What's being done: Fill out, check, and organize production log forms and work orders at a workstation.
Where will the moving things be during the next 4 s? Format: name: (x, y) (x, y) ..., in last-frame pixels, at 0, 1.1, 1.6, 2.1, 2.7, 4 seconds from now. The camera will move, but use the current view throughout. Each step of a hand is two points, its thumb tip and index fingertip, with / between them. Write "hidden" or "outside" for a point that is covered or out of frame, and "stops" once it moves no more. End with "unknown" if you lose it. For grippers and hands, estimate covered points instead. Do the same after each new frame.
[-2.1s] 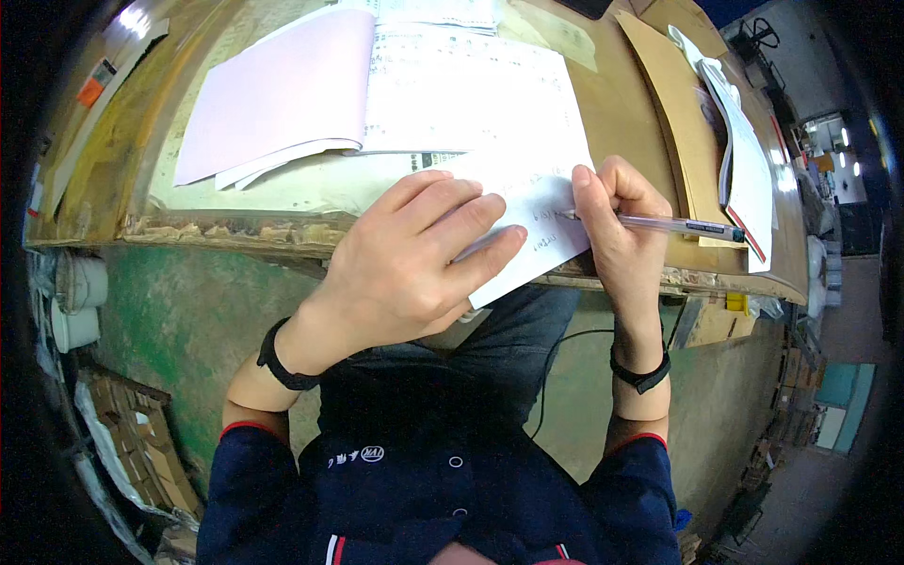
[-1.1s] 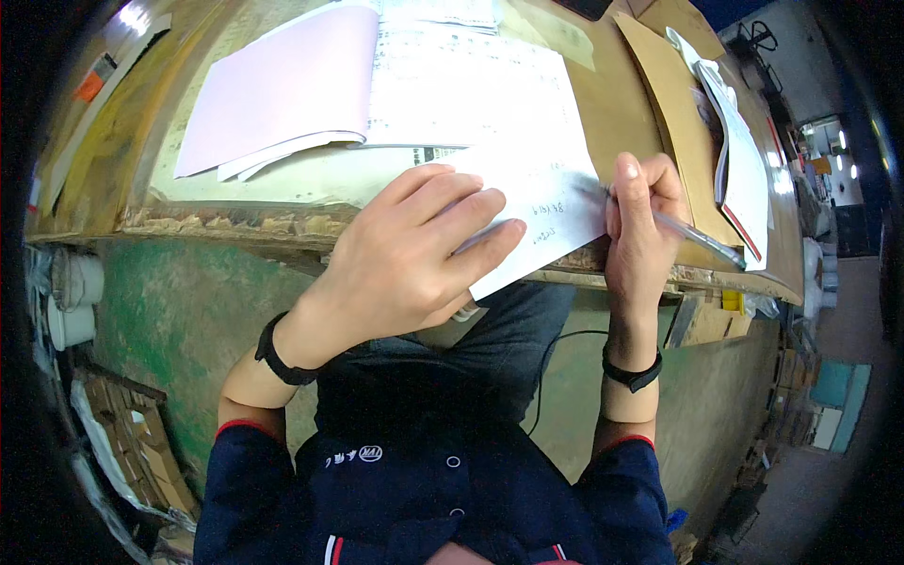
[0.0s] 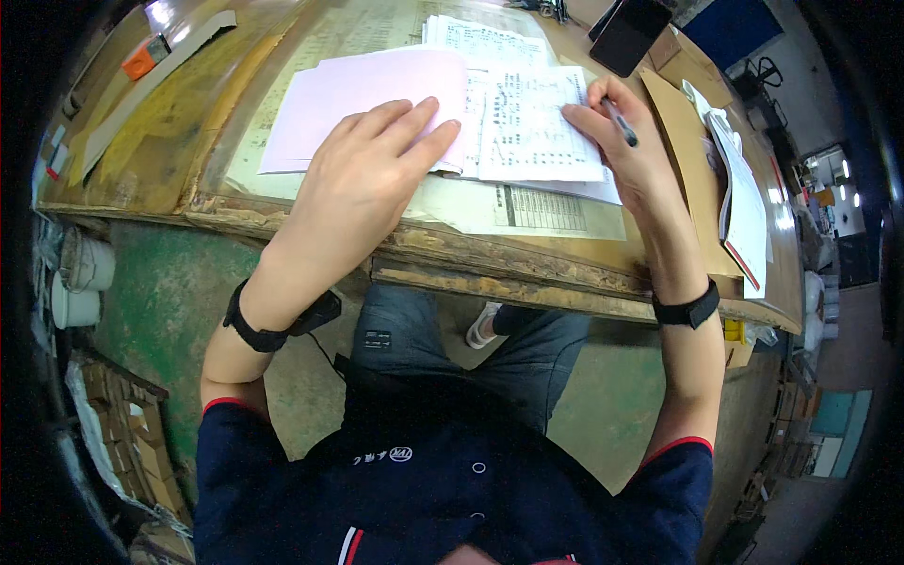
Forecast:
clear ballpoint pen: (617, 120) (688, 169) (654, 166) stops
white filled-in form slip: (537, 124) (505, 129) (488, 132) stops
open logbook with pink pages: (463, 113) (460, 131) (447, 130) stops
left hand: (406, 161)/(448, 122) (518, 258)/(577, 226) (534, 232)/(577, 201) (539, 236)/(575, 202) (532, 235)/(579, 203) (526, 242)/(583, 202)
right hand: (567, 111)/(590, 112) (651, 122)/(640, 159) (606, 126)/(611, 168) (603, 127)/(611, 168) (595, 131)/(612, 169) (591, 136)/(608, 171)

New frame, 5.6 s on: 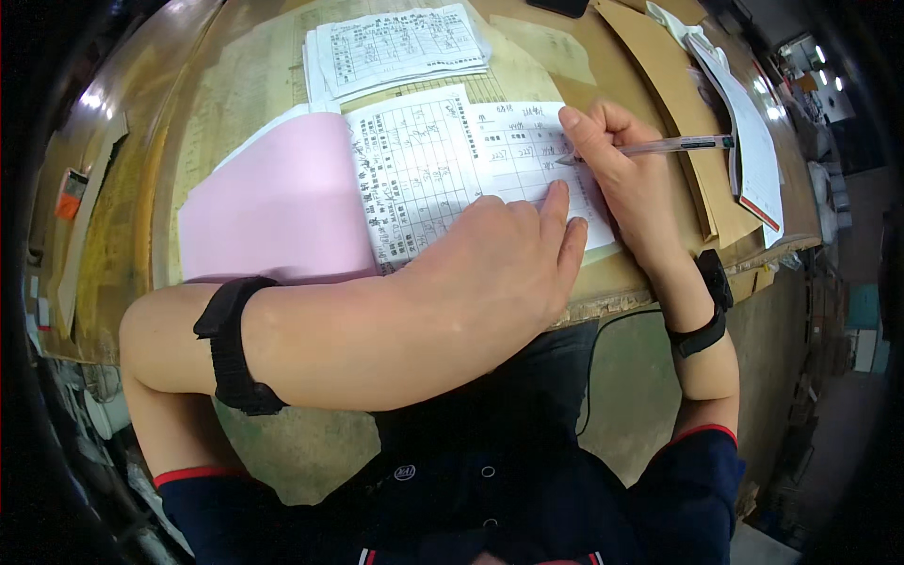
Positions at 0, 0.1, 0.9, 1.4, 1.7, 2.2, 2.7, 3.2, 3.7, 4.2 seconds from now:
clear ballpoint pen: (647, 147) (648, 148) (645, 150) (652, 149) (657, 146) (659, 148) (674, 62) outside (701, 203) (681, 237)
white filled-in form slip: (415, 169) (415, 169) (415, 169) (415, 169) (415, 169) (415, 169) (415, 169) (420, 165) (410, 111) (401, 138)
white filled-in form slip: (401, 47) (401, 47) (401, 47) (401, 47) (401, 47) (401, 47) (401, 47) (432, 3) (570, 186) (560, 236)
open logbook with pink pages: (360, 194) (360, 194) (360, 194) (360, 194) (360, 194) (360, 194) (360, 194) (363, 194) (350, 148) (348, 166)
left hand: (506, 283)/(572, 218) (506, 283)/(571, 218) (517, 273)/(562, 217) (511, 276)/(568, 218) (506, 279)/(574, 216) (506, 280)/(573, 215) (513, 269)/(556, 214) (403, 284)/(438, 226) (448, 257)/(496, 171) (507, 303)/(524, 275)
right hand: (563, 115)/(596, 157) (563, 118)/(596, 159) (569, 118)/(605, 159) (573, 117)/(605, 158) (575, 117)/(603, 158) (578, 116)/(606, 157) (566, 21)/(571, 37) outside (654, 188)/(658, 172) (711, 176)/(610, 215)

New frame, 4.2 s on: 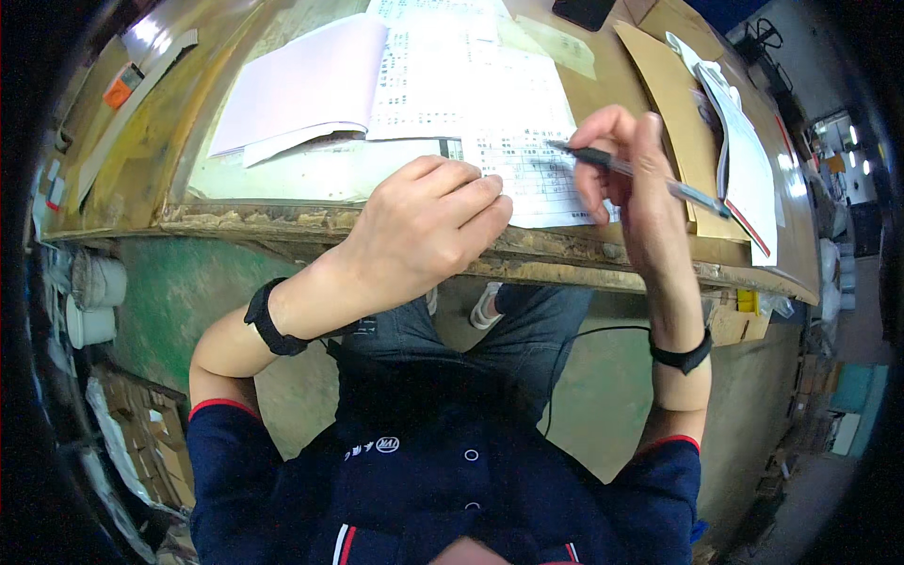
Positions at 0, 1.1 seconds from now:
clear ballpoint pen: (638, 174) (669, 190)
white filled-in form slip: (534, 177) (531, 200)
left hand: (477, 225)/(496, 200) (467, 244)/(512, 213)
right hand: (658, 112)/(577, 156) (650, 131)/(627, 174)

